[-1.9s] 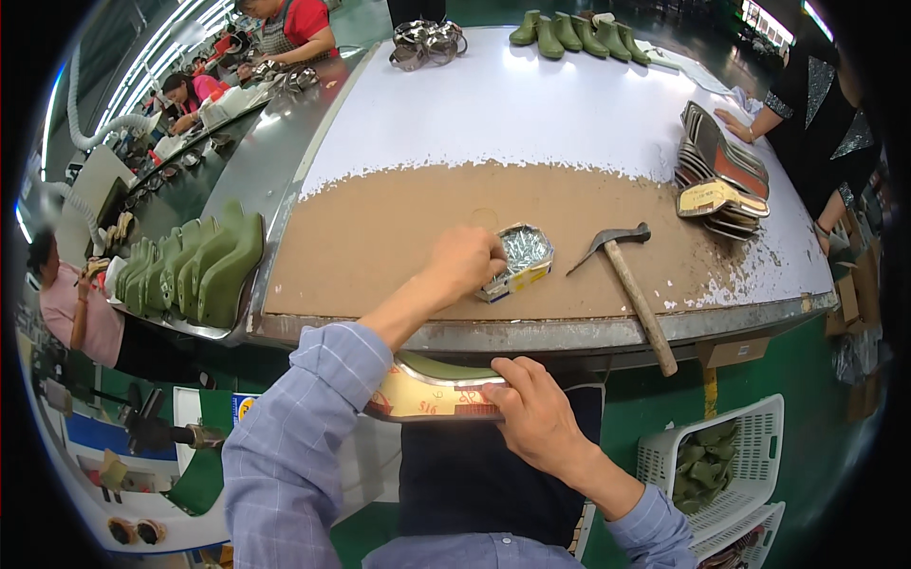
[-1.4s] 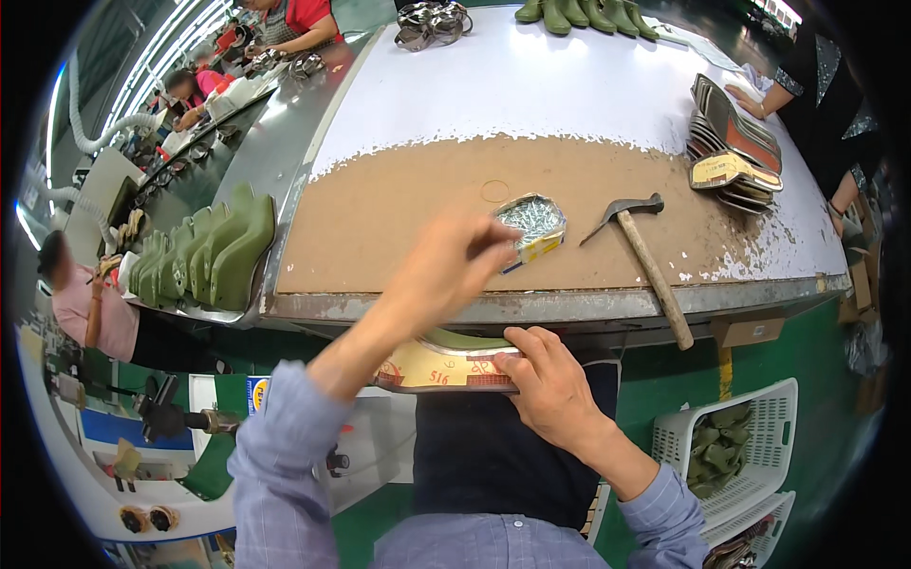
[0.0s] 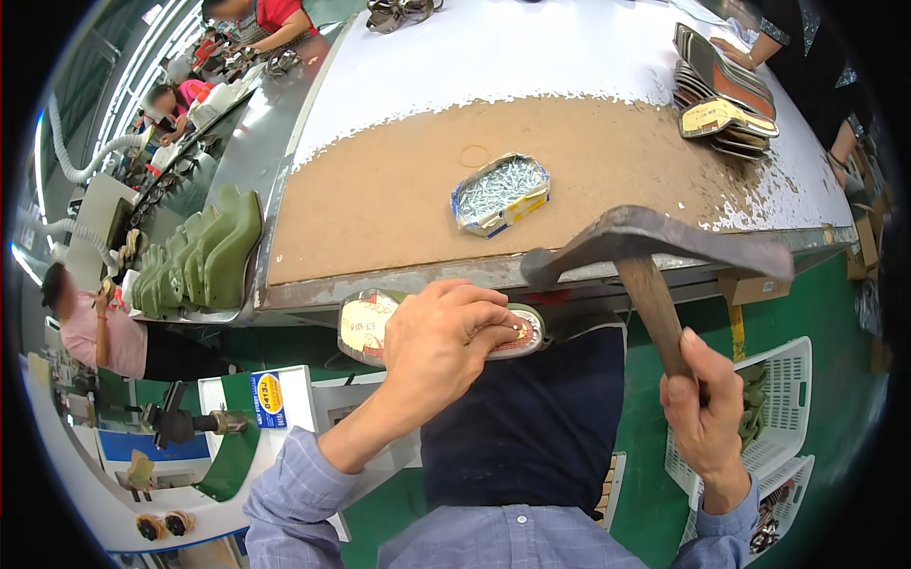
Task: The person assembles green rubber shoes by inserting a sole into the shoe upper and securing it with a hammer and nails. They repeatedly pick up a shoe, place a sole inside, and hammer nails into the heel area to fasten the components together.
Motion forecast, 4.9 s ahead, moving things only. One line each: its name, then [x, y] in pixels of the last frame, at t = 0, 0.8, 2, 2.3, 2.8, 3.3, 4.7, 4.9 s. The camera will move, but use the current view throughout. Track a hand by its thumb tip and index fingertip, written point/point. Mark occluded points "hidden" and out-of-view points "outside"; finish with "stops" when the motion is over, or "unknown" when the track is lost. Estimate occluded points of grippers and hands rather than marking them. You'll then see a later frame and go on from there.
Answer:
hammer with wooden handle: [652, 292] [615, 349] [757, 333] [788, 295] [578, 338] [628, 251] [629, 184] [619, 176]
green shoe last: [441, 327] [468, 336] [445, 338] [444, 337] [435, 337] [430, 337] [255, 243] [255, 225]
left hand: [507, 333]/[506, 320] [470, 360]/[470, 307] [491, 360]/[486, 310] [486, 361]/[483, 311] [483, 362]/[478, 311] [480, 362]/[484, 299] [258, 278]/[234, 290] [299, 243]/[255, 225]
right hand: [669, 380]/[681, 333] [604, 418]/[622, 374] [664, 434]/[697, 380] [701, 414]/[748, 372] [618, 408]/[611, 373] [663, 318]/[658, 270] [656, 239]/[651, 209] [647, 230]/[644, 200]

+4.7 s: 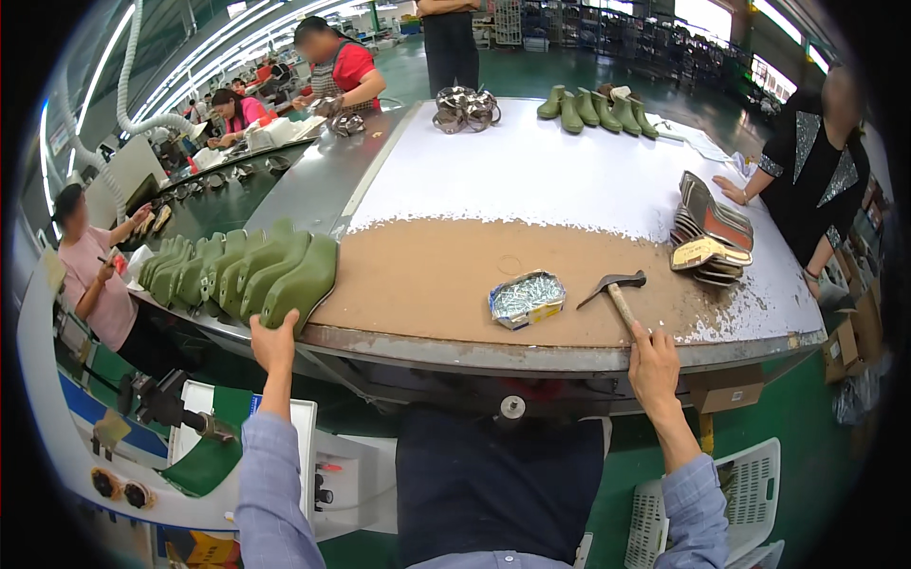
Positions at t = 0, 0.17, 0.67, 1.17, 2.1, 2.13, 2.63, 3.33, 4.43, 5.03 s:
hammer with wooden handle: [622, 304] [615, 298] [600, 310] [600, 295] stops
small box of nails: [527, 299] [527, 299] [467, 299] [430, 242] stops
small stack of insoles: [715, 269] [715, 269] [715, 269] [715, 269] [677, 244] [674, 247] [688, 246] [637, 217] [386, 250] [413, 215]
large stack of insoles: [712, 218] [712, 218] [712, 218] [712, 218] [705, 221] [702, 227] [688, 245] [702, 233] [705, 244] [705, 244]
left hand: [294, 313]/[265, 314] [349, 296]/[318, 266] [455, 330]/[439, 278] [597, 324]/[590, 314] [704, 228]/[690, 252] [704, 232]/[685, 260] [719, 247]/[698, 256] [681, 231]/[632, 225] [380, 260]/[351, 253] [695, 261]/[698, 239]
right hand: [637, 348]/[637, 325] [631, 341]/[632, 318] [620, 361]/[621, 328] [627, 320]/[633, 304] [716, 216]/[711, 215] [712, 220]/[710, 215] [707, 247]/[712, 224] [694, 198]/[685, 207] [492, 212]/[492, 213] [737, 235]/[735, 231]

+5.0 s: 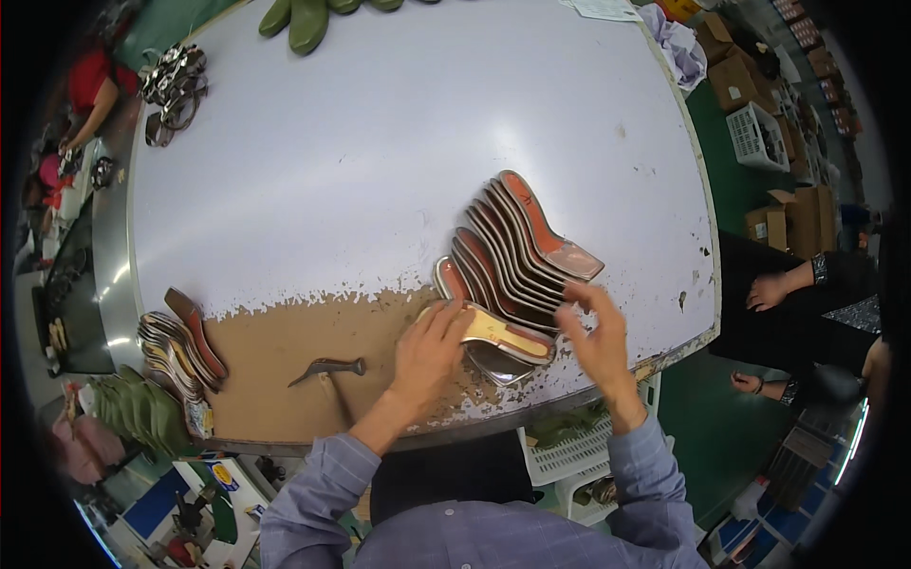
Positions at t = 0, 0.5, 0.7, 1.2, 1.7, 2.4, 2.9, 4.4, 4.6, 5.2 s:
large stack of insoles: [515, 263] [516, 295] [508, 282] [361, 273] [232, 325] [240, 347] stops
yellow and red insole: [491, 331] [515, 438] [514, 371] [416, 191] [243, 242] [272, 332] stops
white plastic basket: [576, 434] [576, 434] [576, 434] [576, 434] [576, 434] [576, 434] [576, 434] [660, 500] [646, 506] [608, 479]
heap of green shoe lasts: [579, 411] [579, 411] [579, 411] [579, 411] [579, 411] [579, 411] [579, 411] [640, 496] [633, 506] [562, 434]
left hand: [463, 346]/[473, 314] [555, 240]/[565, 201] [522, 247]/[522, 206] [382, 303]/[320, 274] [226, 358]/[217, 341] [190, 371]/[181, 354] [519, 473]/[536, 466] outside outside [418, 514]/[418, 510]
right hand: [555, 308]/[568, 275] [501, 446]/[500, 421] [518, 372]/[513, 351] [413, 195]/[395, 201] [241, 248]/[245, 254] [507, 451]/[507, 444] [434, 530]/[426, 528] [566, 464]/[549, 450] [556, 454]/[535, 437] [488, 412]/[464, 396]

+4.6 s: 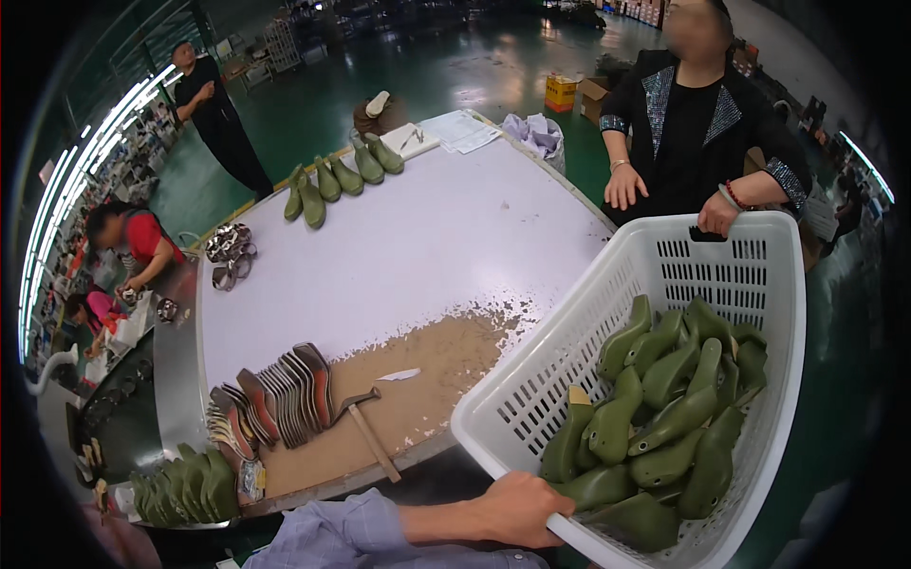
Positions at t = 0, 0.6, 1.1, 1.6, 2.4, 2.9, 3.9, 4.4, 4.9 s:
white plastic basket: [648, 391] [580, 370] [578, 335] [581, 288] [607, 316] [656, 360] [727, 339] stops
heap of green shoe lasts: [658, 420] [548, 387] [514, 325] [465, 296] [429, 273] stops
left hand: [557, 532]/[555, 515] [419, 446]/[417, 437] [421, 422]/[403, 410] [404, 398]/[389, 390] [430, 404]/[416, 390] [559, 524]/[562, 499] [612, 497]/[615, 482] [384, 542]/[377, 540] [332, 481]/[321, 470]
right hand: [572, 433]/[549, 430] [485, 403]/[468, 406] [500, 406]/[483, 410] [582, 441]/[564, 444] [595, 454]/[577, 457] [626, 515]/[608, 509] [586, 540]/[572, 542] [494, 396]/[490, 376] [468, 384]/[451, 357]

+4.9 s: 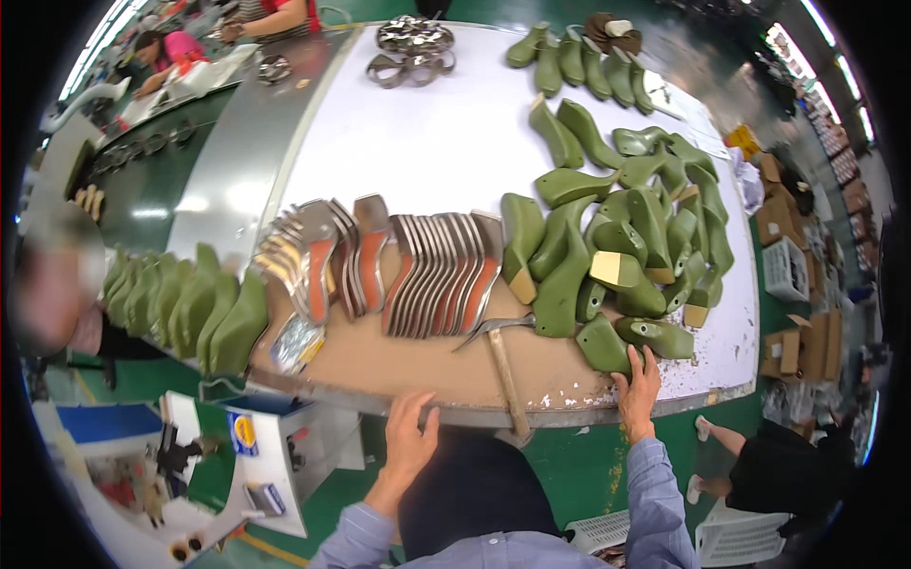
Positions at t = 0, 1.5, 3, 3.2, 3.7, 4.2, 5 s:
three green shoe lasts: [125, 287] [125, 287] [120, 277] [122, 279] [119, 273] [114, 267] [112, 269]
pair of green shoe lasts: [157, 296] [157, 296] [157, 296] [157, 296] [157, 296] [157, 296] [147, 271]
left hand: [432, 412]/[428, 395] [196, 362]/[170, 354] [131, 306]/[113, 300] [141, 312]/[118, 294] [138, 302]/[115, 287] [132, 293]/[110, 280] [153, 297]/[135, 292]
right hand: [618, 377]/[631, 348] [386, 289]/[392, 246] [253, 221]/[253, 201] stops

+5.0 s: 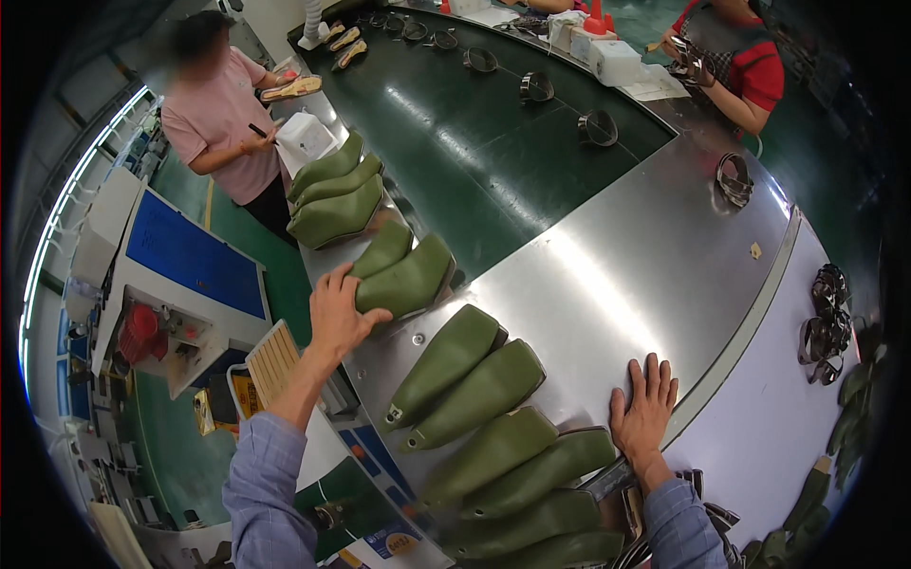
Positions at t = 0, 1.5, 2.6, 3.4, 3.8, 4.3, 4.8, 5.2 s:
green shoe last: [548, 553] [548, 553] [532, 493] [508, 517] stops
pair of green shoe lasts: [399, 270] [376, 264] stops
pair of green shoe lasts: [515, 465] [518, 437] [464, 399] stops
yellow and red insole: hidden hidden hidden [619, 495] outside outside outside outside
left hand: [384, 317]/[356, 281] [484, 480]/[464, 463] [529, 552]/[527, 542] [607, 526]/[607, 497] outside outside outside outside
right hand: [618, 393]/[636, 365] [616, 387]/[633, 357] [609, 381]/[626, 350] outside outside outside outside outside

